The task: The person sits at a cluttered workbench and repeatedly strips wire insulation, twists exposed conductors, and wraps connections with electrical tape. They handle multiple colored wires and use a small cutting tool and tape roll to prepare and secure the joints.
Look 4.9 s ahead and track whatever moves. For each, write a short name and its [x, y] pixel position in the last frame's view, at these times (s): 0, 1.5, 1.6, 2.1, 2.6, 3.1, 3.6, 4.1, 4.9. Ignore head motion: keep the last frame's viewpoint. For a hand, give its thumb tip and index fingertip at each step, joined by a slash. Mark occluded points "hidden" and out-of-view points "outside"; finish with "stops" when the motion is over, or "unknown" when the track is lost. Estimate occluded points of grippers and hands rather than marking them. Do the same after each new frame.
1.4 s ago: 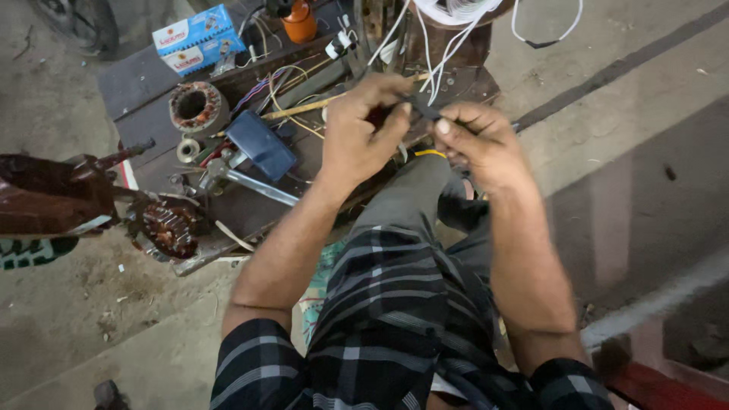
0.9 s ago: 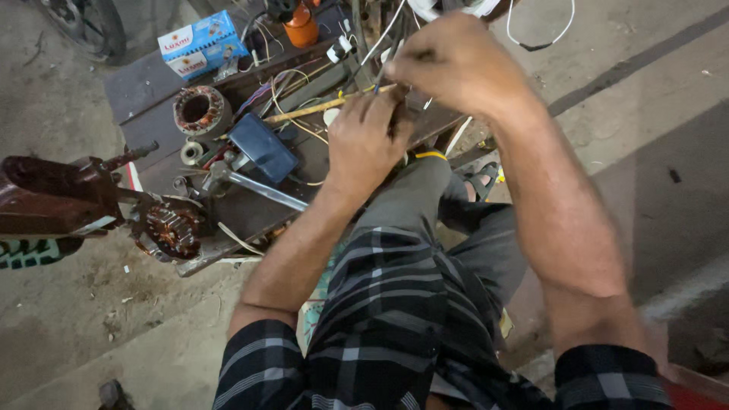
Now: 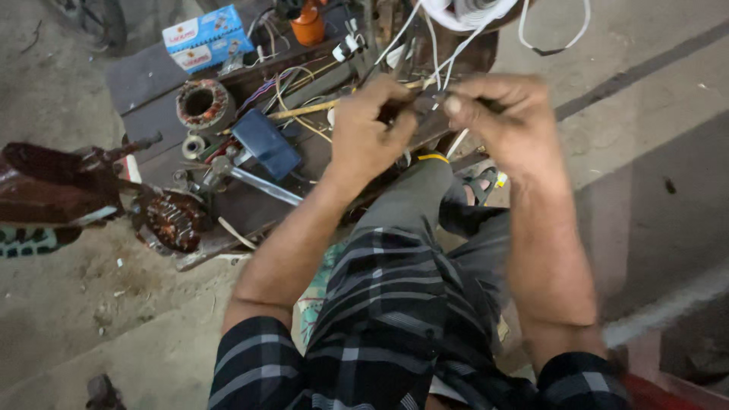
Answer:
cable with red, blue and yellow wires: [404, 105] [409, 105] [409, 107] [406, 101] [413, 98] [406, 99] [396, 96] [411, 93] [420, 102]
black tape strip: [431, 101] [420, 107] [419, 108] [396, 75] [429, 102] [420, 106] [390, 78] [425, 87] [432, 94]
left hand: [409, 109]/[405, 96] [406, 107]/[413, 98] [406, 106]/[412, 95] [412, 116]/[410, 96] [413, 105]/[413, 90] [403, 107]/[408, 90] [411, 112]/[408, 97] [408, 112]/[408, 89] [422, 106]/[421, 92]
right hand: [449, 102]/[448, 92] [415, 117]/[426, 95] [415, 118]/[420, 106] [420, 71]/[422, 66] [441, 96]/[443, 74] [429, 119]/[423, 116] [402, 72]/[417, 62] [443, 98]/[434, 79] [445, 99]/[445, 85]

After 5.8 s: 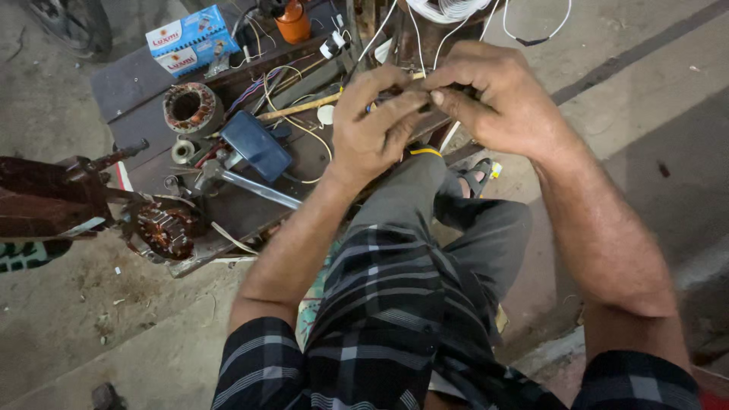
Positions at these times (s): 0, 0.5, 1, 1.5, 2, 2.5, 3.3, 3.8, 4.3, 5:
cable with red, blue and yellow wires: [412, 98] [409, 99] [412, 95] [411, 100] [415, 99] [411, 106] [417, 95] [413, 97] [410, 103] [390, 89]
black tape strip: [426, 97] [417, 91] [426, 94] [419, 95] [426, 98] [425, 100] [430, 94] [425, 99] [422, 105] [441, 95]
left hand: [416, 111]/[416, 96] [409, 79]/[412, 64] [419, 114]/[417, 105] [411, 82]/[407, 80] [417, 116]/[422, 107] [413, 86]/[410, 93] [417, 117]/[419, 114] [412, 106]/[405, 88] [417, 114]/[407, 102] [354, 134]/[341, 116]
right hand: [434, 100]/[428, 86] [437, 99]/[422, 86] [440, 98]/[432, 85] [436, 107]/[425, 92] [439, 101]/[432, 90] [432, 110]/[428, 89] [441, 103]/[431, 98] [437, 107]/[432, 93] [432, 104]/[427, 93] [368, 169]/[367, 142]

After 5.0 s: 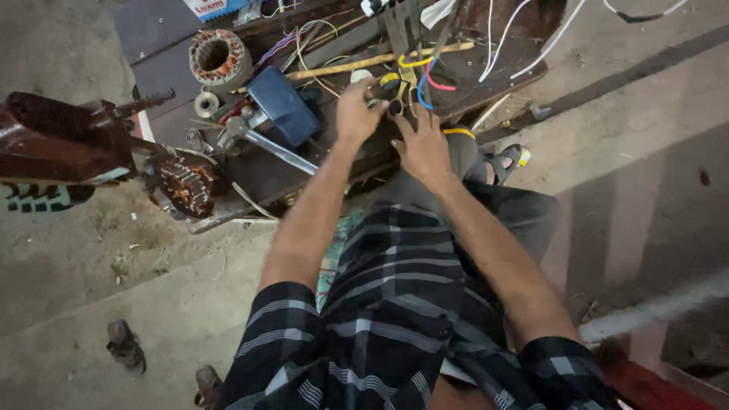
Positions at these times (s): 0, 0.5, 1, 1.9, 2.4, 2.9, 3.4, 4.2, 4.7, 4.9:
yellow tape roll: [388, 82] [402, 87] [399, 84] [400, 94] [384, 124] [385, 99] [395, 82] [391, 92] stops
large brass-handled scissors: [404, 71] [404, 71] [404, 71] [404, 71] [404, 71] [422, 73] [415, 99] [426, 158] [418, 143] [421, 146]
left hand: [385, 104]/[374, 82] [396, 99]/[394, 82] [402, 101]/[393, 70] [390, 106]/[393, 103] [382, 126]/[392, 112] [383, 98]/[388, 104] [378, 87]/[387, 93] [381, 86]/[382, 93] [385, 93]/[382, 98] [384, 93]/[383, 98]
right hand: [396, 145]/[399, 115] [410, 102]/[412, 68] [411, 88]/[403, 92] [409, 93]/[409, 84] [412, 86]/[411, 71] [403, 133]/[411, 113] [419, 154]/[434, 129] [458, 189]/[436, 211] [435, 172]/[426, 189] [433, 177]/[427, 191]

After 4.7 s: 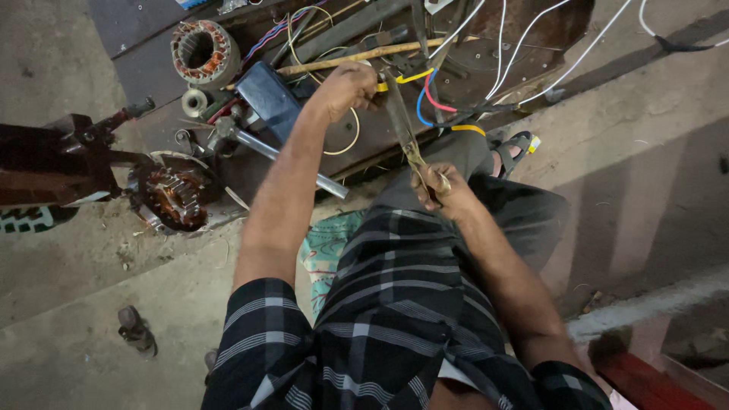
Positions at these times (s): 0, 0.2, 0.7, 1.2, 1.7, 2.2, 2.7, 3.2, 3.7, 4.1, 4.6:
yellow tape roll: [377, 85] [378, 85] [364, 64] [369, 77] stops
large brass-handled scissors: [408, 139] [411, 142] [406, 77] [398, 80] stops
yellow-backed black tape piece: [385, 87] [385, 87] [394, 101] [407, 121] [458, 171] [464, 197] [463, 188] [462, 191] stops
left hand: [372, 83]/[369, 89] [371, 81]/[371, 88] [367, 80]/[361, 78] [401, 135]/[406, 127] [443, 192]/[439, 196] [449, 184]/[452, 187] [454, 190]/[458, 191] [449, 192]/[456, 193] [447, 196]/[452, 196] [452, 197]/[456, 195] [452, 200]/[453, 188]
right hand: [428, 170]/[419, 186] [425, 175]/[420, 189] [394, 112]/[404, 94] [420, 138]/[418, 122] [470, 176]/[468, 159] [468, 194]/[465, 178] [468, 193]/[473, 185] [467, 192]/[471, 187] [471, 197]/[473, 192] [473, 198]/[473, 194] [468, 200]/[479, 196]

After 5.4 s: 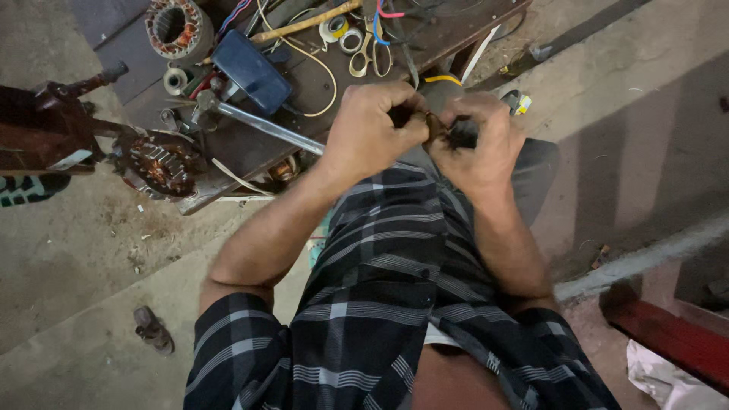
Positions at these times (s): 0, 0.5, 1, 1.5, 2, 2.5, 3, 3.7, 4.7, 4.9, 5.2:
yellow-backed black tape piece: [433, 124] [435, 116] [435, 116] [434, 117] [431, 118] [430, 110] [436, 109] [434, 113] [445, 119] stops
left hand: [422, 120]/[422, 110] [424, 122]/[425, 116] [423, 120]/[426, 116] [422, 120]/[426, 114] [420, 122]/[421, 114] [428, 114]/[416, 103] [423, 111]/[426, 105] [425, 112]/[423, 111] [440, 126]/[431, 112] stops
right hand: [438, 118]/[463, 107] [441, 115]/[479, 80] [442, 114]/[486, 91] [440, 116]/[480, 95] [438, 117]/[478, 92] [439, 118]/[439, 110] [443, 120]/[444, 109] [438, 129]/[442, 115] [452, 129]/[449, 121] stops

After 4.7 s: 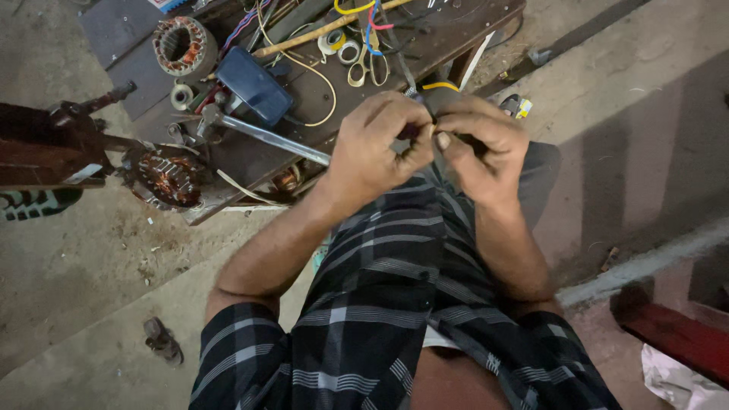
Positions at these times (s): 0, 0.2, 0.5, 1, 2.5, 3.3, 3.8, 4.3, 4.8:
cable with red, blue and yellow wires: [372, 17] [372, 17] [372, 17] [372, 17] [372, 17] [372, 17] [385, 30] [375, 33] [374, 33]
yellow-backed black tape piece: [435, 126] [439, 126] [438, 124] [442, 127] [515, 74] [416, 67] outside [383, 21] [380, 25]
left hand: [430, 133]/[421, 121] [430, 132]/[425, 120] [430, 130]/[425, 120] [431, 133]/[427, 121] [369, 104]/[374, 105] [355, 60]/[353, 46] [375, 38]/[377, 24] [375, 43]/[371, 6] [374, 45]/[375, 25]
right hand: [443, 137]/[440, 128] [445, 136]/[442, 130] [449, 134]/[443, 130] [449, 134]/[447, 132] [521, 76]/[565, 40] [414, 86]/[414, 79] [412, 14]/[414, 12] [386, 32]/[388, 26] [384, 37]/[384, 29]

